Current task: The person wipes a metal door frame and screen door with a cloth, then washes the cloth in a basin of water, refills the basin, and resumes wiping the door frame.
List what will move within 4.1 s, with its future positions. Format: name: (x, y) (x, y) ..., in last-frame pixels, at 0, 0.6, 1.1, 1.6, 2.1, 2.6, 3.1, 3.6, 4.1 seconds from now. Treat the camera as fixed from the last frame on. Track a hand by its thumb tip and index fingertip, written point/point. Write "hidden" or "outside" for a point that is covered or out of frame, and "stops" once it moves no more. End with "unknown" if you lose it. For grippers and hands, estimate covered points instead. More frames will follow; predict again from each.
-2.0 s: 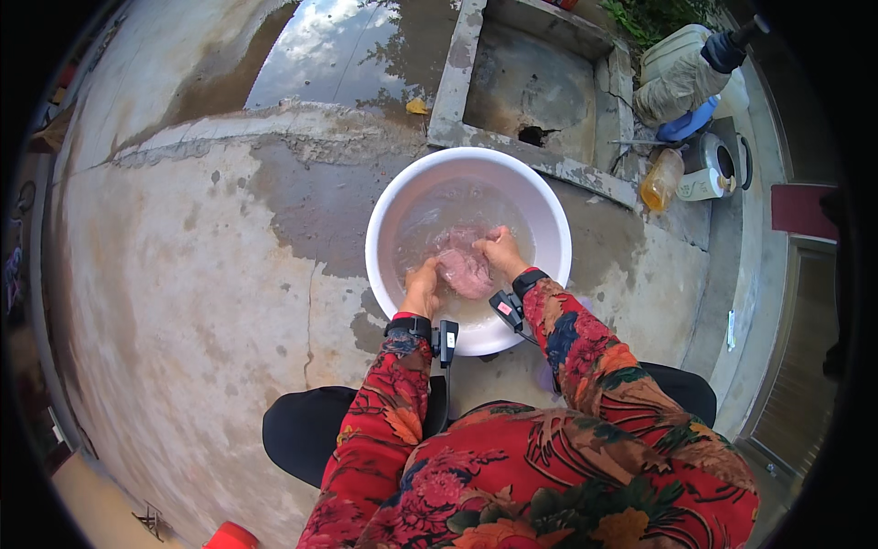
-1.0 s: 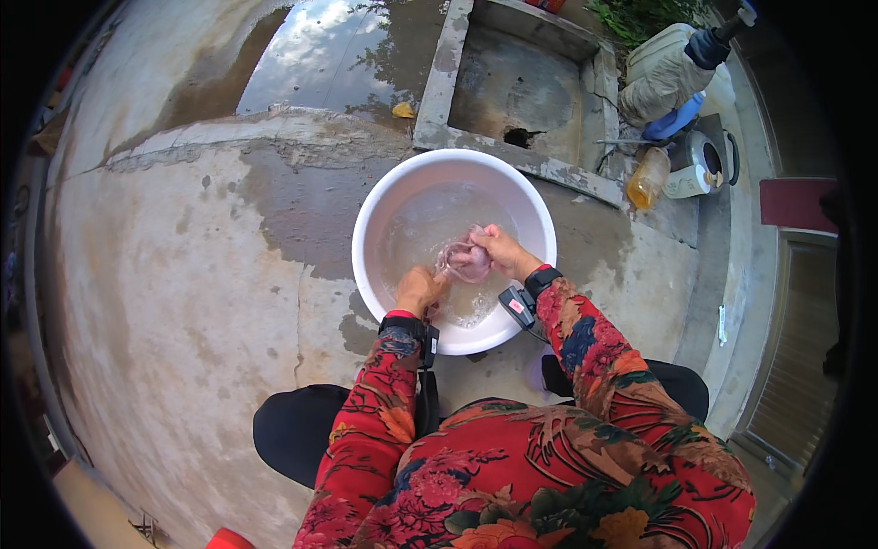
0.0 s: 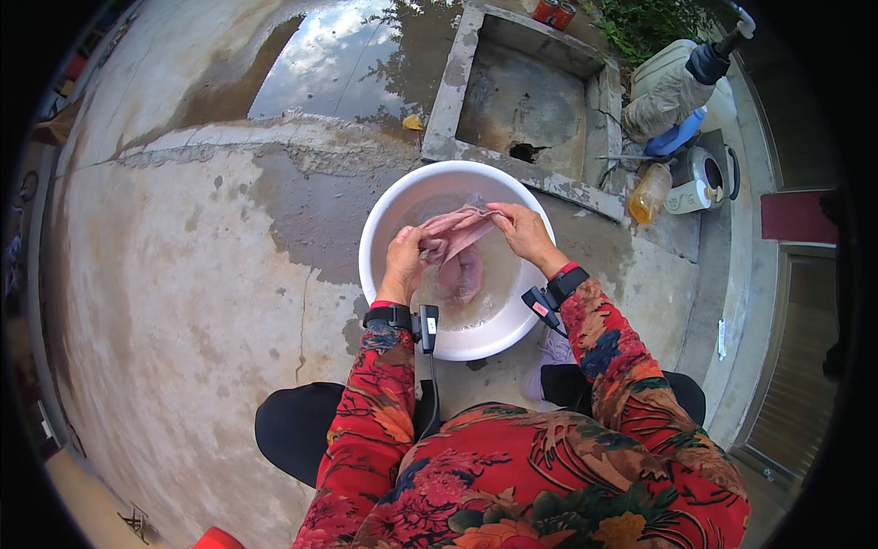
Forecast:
pink cloth: (456, 240) (463, 235) (440, 240) (453, 246) (481, 260) (461, 261) (453, 263) (472, 256) (475, 264)
left hand: (426, 232)/(427, 234) (402, 218)/(396, 217) (415, 254)/(401, 245) (428, 261)/(417, 235) (456, 277)/(449, 237) (427, 267)/(403, 250) (419, 264)/(385, 262) (477, 265)/(474, 266) (474, 266)/(471, 258)
right hand: (495, 217)/(490, 209) (527, 210)/(526, 210) (475, 273)/(481, 238) (488, 269)/(478, 253) (482, 260)/(466, 248) (489, 247)/(500, 223) (487, 252)/(487, 263) (482, 239)/(463, 248) (471, 238)/(462, 246)

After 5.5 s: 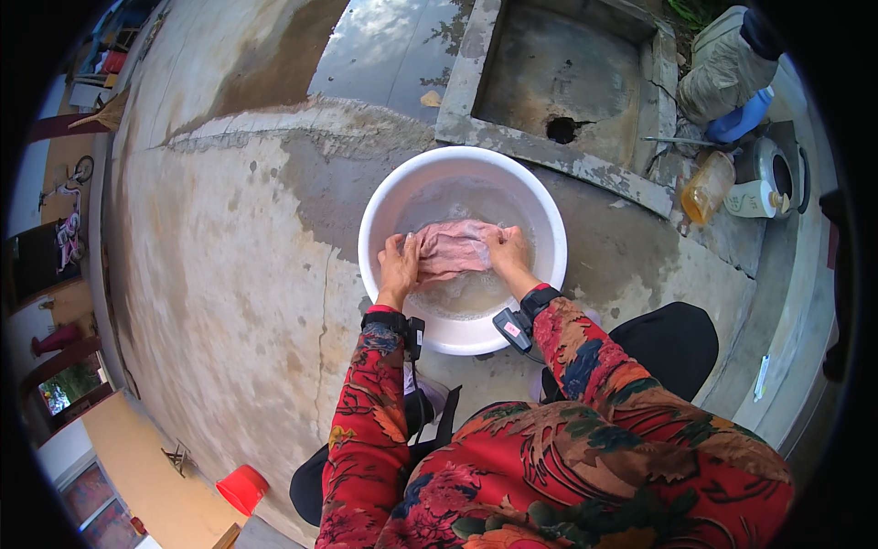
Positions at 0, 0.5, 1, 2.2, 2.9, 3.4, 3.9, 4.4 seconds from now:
pink cloth: (453, 248) (468, 251) (470, 252) (443, 270) (470, 256) (477, 247) (469, 249) (478, 249)
left hand: (409, 238)/(395, 236) (436, 272)/(432, 254) (473, 271)/(468, 262) (432, 233)/(426, 243) (443, 269)/(433, 253) (473, 252)/(476, 239) (460, 237)/(454, 232) (478, 248)/(470, 249)
right hand: (489, 232)/(504, 229) (501, 256)/(501, 239) (481, 232)/(468, 238) (451, 244)/(444, 255) (499, 264)/(497, 242) (492, 228)/(473, 234) (475, 217)/(459, 225) (479, 222)/(457, 240)

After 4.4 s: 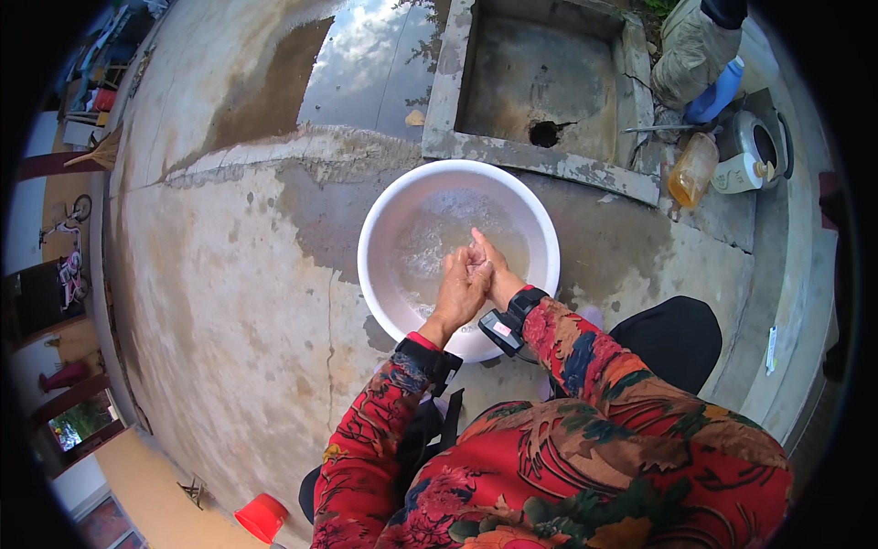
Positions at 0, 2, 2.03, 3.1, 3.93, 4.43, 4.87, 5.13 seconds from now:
pink cloth: (473, 258) (435, 254) (437, 257) (427, 254) (436, 246) (439, 250) (432, 271) (426, 271)
left hand: (473, 257)/(466, 259) (424, 261)/(425, 256) (421, 253)/(430, 253) (397, 219)/(407, 230) (419, 211)/(440, 223) (430, 206)/(434, 218) (432, 217)/(436, 235) (430, 220)/(432, 240)
right hand: (472, 232)/(453, 252) (455, 265)/(449, 251) (450, 267)/(444, 253) (439, 284)/(448, 279) (454, 246)/(444, 232) (436, 266)/(448, 256) (422, 286)/(444, 284) (416, 288)/(440, 285)

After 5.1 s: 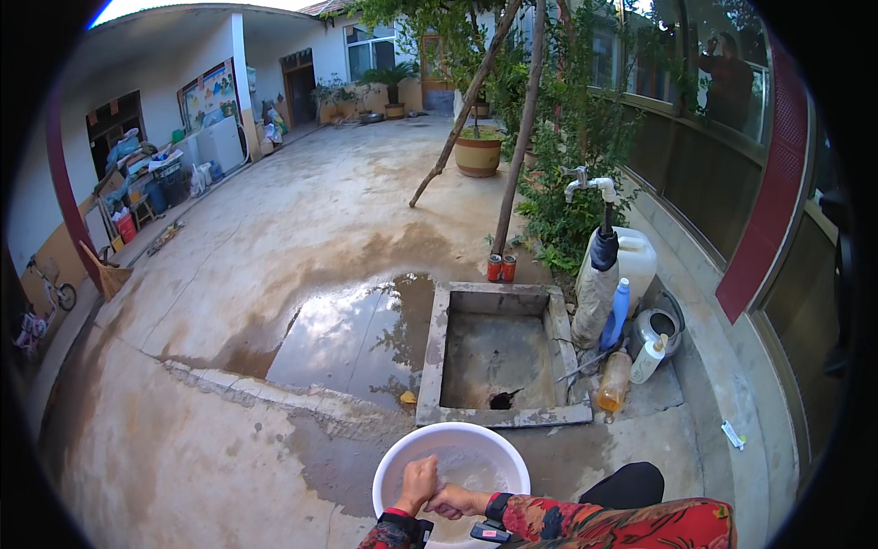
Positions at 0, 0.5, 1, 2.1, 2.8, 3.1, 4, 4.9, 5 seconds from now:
pink cloth: (431, 494) (429, 494) (424, 482) outside (351, 428) (359, 390) hidden (310, 378) (327, 364)
white plastic basin: (451, 486) (451, 486) (451, 486) (448, 490) (437, 416) (435, 391) (505, 318) (340, 354) (348, 336)
left hand: (434, 458)/(434, 473) (433, 456)/(434, 469) (427, 447)/(430, 461) (384, 521)/(385, 526) (366, 385)/(369, 391) (373, 342)/(374, 351) (474, 323)/(461, 324) (288, 344)/(290, 343) (299, 342)/(304, 341)
right hand: (424, 507)/(442, 503) (422, 503)/(438, 503) (418, 495)/(433, 496) (512, 461)/(519, 471) (494, 426)/(482, 427) (487, 414)/(472, 414) (457, 423)/(449, 431) (522, 379)/(515, 389) (550, 348)/(545, 357)

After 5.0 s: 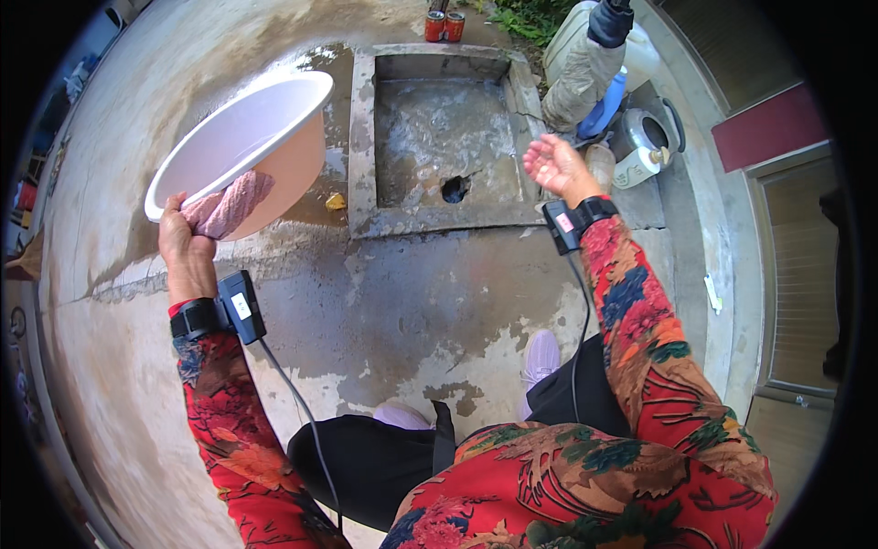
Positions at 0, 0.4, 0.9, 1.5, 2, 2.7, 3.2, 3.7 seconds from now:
pink cloth: (229, 205) (344, 210) (453, 220) (441, 221) (436, 211) (439, 214) (433, 215) (428, 219)
white plastic basin: (244, 155) (348, 126) (456, 107) (436, 99) (438, 102) (443, 113) (437, 115) (433, 120)
left hand: (183, 194)/(191, 189) (295, 177)/(302, 169) (404, 186)/(395, 165) (381, 191)/(377, 167) (379, 181)/(382, 157) (387, 181)/(383, 160) (382, 182)/(380, 159) (378, 187)/(379, 164)
right hand: (540, 135)/(532, 145) (657, 14)/(658, 25) unknown

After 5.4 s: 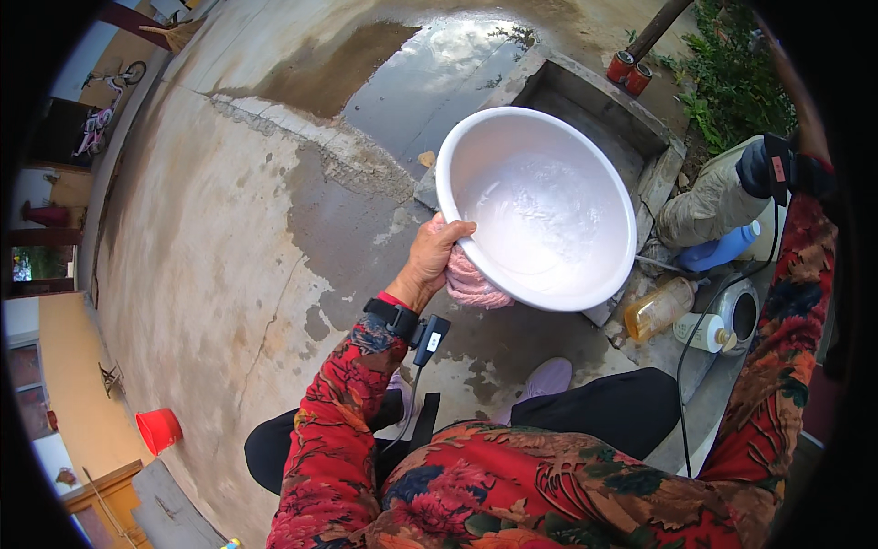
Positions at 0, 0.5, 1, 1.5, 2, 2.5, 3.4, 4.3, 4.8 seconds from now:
pink cloth: (469, 279) (347, 351) (328, 327) (329, 311) (417, 272) (434, 272) (439, 274) (429, 269) (441, 278)
white plastic basin: (535, 210) (431, 289) (420, 290) stops
left hand: (470, 226)/(473, 213) (355, 306)/(364, 293) (342, 295)/(346, 293) (335, 264)/(329, 279) (400, 272)/(380, 260) (417, 264)/(409, 259) (416, 293)/(415, 280) (401, 277)/(389, 263) (444, 284)/(440, 287)

